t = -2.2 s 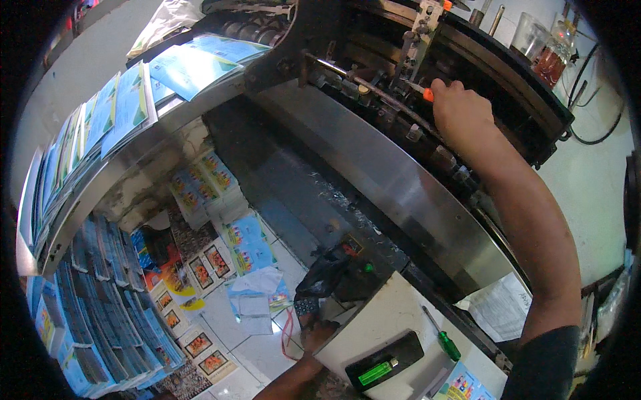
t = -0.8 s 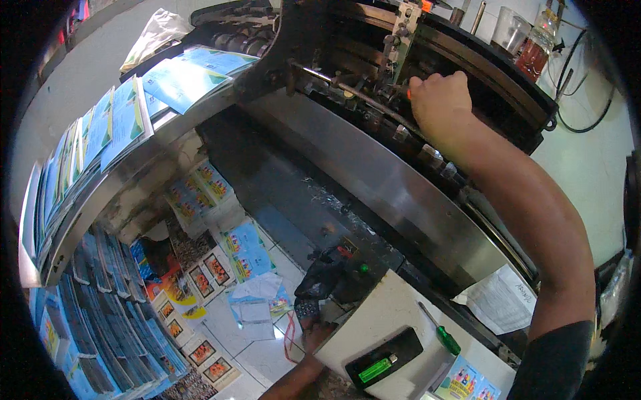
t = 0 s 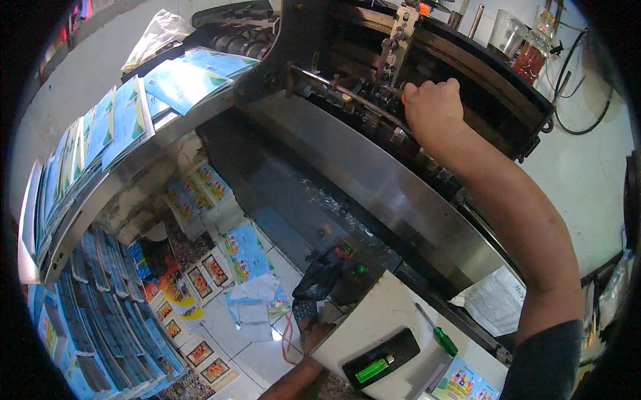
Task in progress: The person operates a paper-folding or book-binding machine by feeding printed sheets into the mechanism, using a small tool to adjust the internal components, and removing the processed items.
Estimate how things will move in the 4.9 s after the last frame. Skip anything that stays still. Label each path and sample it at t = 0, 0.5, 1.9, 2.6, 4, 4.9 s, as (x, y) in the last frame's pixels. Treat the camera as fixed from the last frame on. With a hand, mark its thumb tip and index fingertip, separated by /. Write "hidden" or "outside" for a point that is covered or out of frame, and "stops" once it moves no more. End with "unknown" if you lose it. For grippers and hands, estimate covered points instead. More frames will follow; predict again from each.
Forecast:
orange-handled needle-nose pliers: (404, 98) (408, 95) (402, 112) (412, 121) (389, 109) (390, 105)
left hand: (340, 336)/(333, 331) (341, 336)/(332, 331) (318, 310)/(310, 312) (361, 114)/(358, 107) (353, 144)/(356, 135) (354, 145)/(357, 137)
right hand: (420, 114)/(417, 99) (425, 105)/(424, 98) (424, 120)/(413, 110) (426, 136)/(422, 124) (387, 124)/(399, 118) (388, 121)/(395, 114)

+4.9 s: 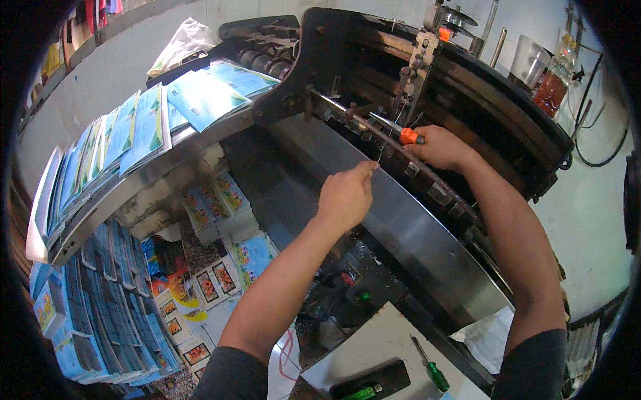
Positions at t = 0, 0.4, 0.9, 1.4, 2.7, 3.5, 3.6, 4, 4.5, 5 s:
orange-handled needle-nose pliers: (407, 135) (406, 134) (428, 144) (431, 131) (427, 130) (413, 123) stops
left hand: (367, 175)/(371, 166) (362, 171)/(365, 163) (320, 228)/(308, 201) (311, 346)/(305, 329) (331, 360)/(326, 347) stops
right hand: (404, 152)/(412, 144) (403, 149)/(413, 143) (436, 160)/(441, 147) (441, 144)/(444, 136) (441, 141)/(443, 133) (429, 131)/(432, 123) (432, 137)/(434, 125) stops

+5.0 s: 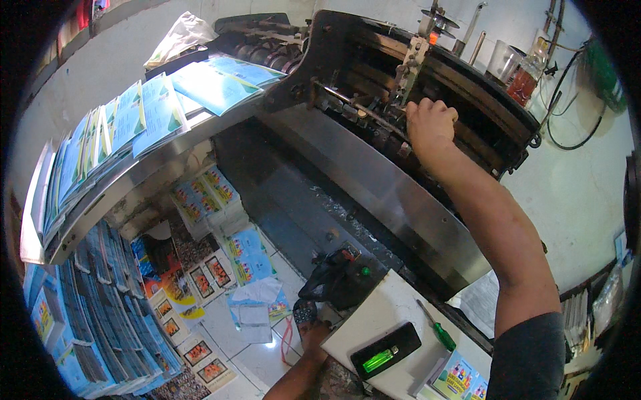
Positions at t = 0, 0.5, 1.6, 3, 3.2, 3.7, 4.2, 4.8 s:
orange-handled needle-nose pliers: (405, 110) (403, 109) (404, 112) (419, 111) (416, 111) (414, 113) (419, 108) (442, 99)
right hand: (416, 121)/(419, 111) (418, 120)/(420, 112) (419, 121)/(420, 112) (429, 119)/(432, 109) (431, 119)/(434, 108) (418, 120)/(426, 111) (429, 114)/(432, 110) (444, 111)/(446, 103)

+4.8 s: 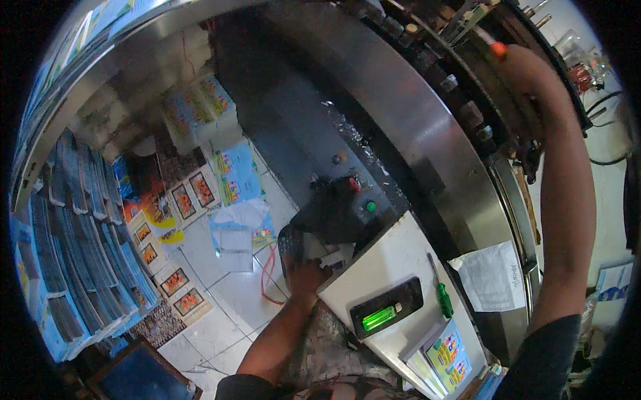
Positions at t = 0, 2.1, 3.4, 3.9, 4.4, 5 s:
orange-handled needle-nose pliers: (498, 50) (395, 97) (403, 73) (315, 202) (389, 240) (375, 239)
right hand: (498, 62)/(500, 56) (403, 90)/(394, 88) (409, 64)/(397, 63) (327, 198)/(329, 189) (400, 254)/(404, 237) (420, 287)/(421, 264)

